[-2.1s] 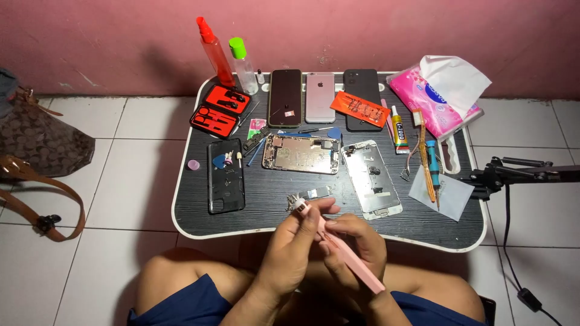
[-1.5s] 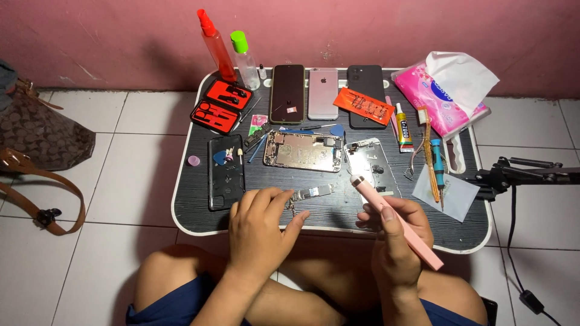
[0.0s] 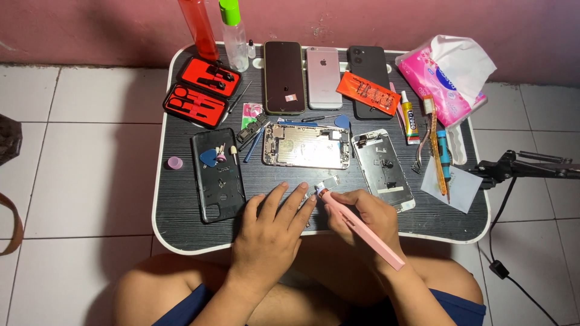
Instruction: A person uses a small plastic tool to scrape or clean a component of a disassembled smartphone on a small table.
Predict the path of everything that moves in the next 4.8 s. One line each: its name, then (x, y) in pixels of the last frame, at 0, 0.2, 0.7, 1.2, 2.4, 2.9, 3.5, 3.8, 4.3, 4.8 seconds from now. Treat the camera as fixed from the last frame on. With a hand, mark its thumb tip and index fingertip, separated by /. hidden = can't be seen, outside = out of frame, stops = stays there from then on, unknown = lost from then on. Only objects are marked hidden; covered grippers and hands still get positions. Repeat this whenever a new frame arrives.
left hand: (296, 223)/(313, 198) (297, 222)/(313, 198) (298, 227)/(314, 199) (299, 230)/(314, 198) stops

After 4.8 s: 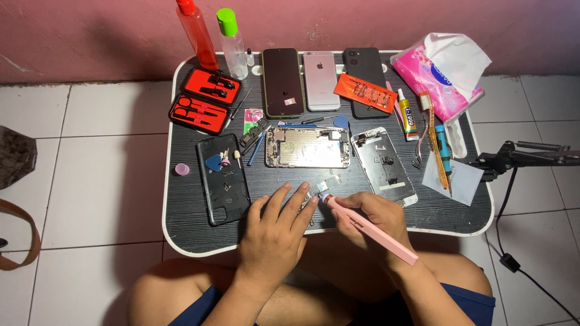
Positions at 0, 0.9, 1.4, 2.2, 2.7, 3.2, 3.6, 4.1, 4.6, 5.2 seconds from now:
right hand: (334, 211)/(339, 205) (334, 211)/(339, 206) (333, 209)/(338, 203) (331, 208)/(335, 200) (331, 207)/(336, 198) (330, 208)/(334, 199) (330, 208)/(335, 199) (329, 209)/(333, 200) (354, 220)/(344, 197) (342, 222)/(345, 211)

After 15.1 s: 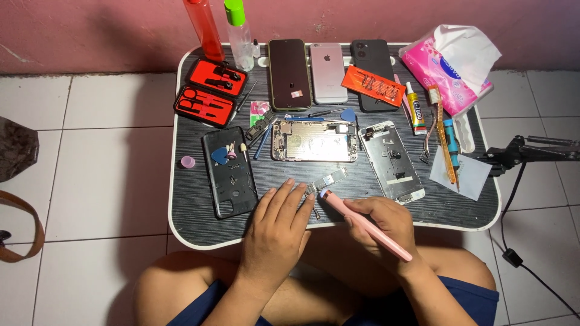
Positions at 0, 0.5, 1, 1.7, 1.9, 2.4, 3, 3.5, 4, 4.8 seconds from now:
pink pen-shaped rotary tool: (366, 225) (367, 226) (370, 225) (373, 225) (372, 225) (368, 227) (363, 222) (368, 221) (394, 212) (432, 202)
phone logic board: (322, 183) (322, 183) (322, 183) (322, 182) (323, 183) (322, 184) (323, 184) (322, 185) (314, 188) (303, 188)
left hand: (306, 224)/(313, 198) (305, 224)/(312, 197) (305, 225)/(313, 197) (306, 227)/(312, 197) (306, 226)/(313, 197) (304, 225)/(311, 200) (305, 224)/(312, 202) (305, 225)/(313, 204) (308, 214)/(313, 207) (306, 217)/(302, 186)
right hand: (350, 215)/(350, 209) (350, 215)/(349, 208) (354, 214)/(351, 207) (356, 213)/(358, 208) (356, 214)/(355, 208) (351, 216)/(348, 209) (346, 213)/(347, 205) (352, 213)/(352, 203) (377, 204)/(374, 185) (409, 192)/(410, 176)

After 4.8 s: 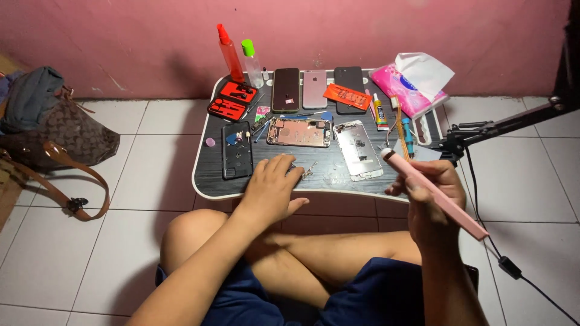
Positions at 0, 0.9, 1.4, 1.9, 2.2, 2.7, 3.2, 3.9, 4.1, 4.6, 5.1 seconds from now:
pink pen-shaped rotary tool: (434, 194) (380, 222) (371, 221) (369, 221) (369, 221) (368, 219) (366, 216) stops
left hand: (303, 202)/(301, 170) (303, 184)/(297, 171) (308, 185)/(306, 171) (306, 182)/(306, 175) stops
right hand: (410, 181)/(414, 165) (364, 211)/(354, 194) (340, 203)/(346, 196) (338, 204)/(342, 196) (338, 204)/(343, 197) (338, 204)/(342, 195) (336, 201)/(340, 191) stops

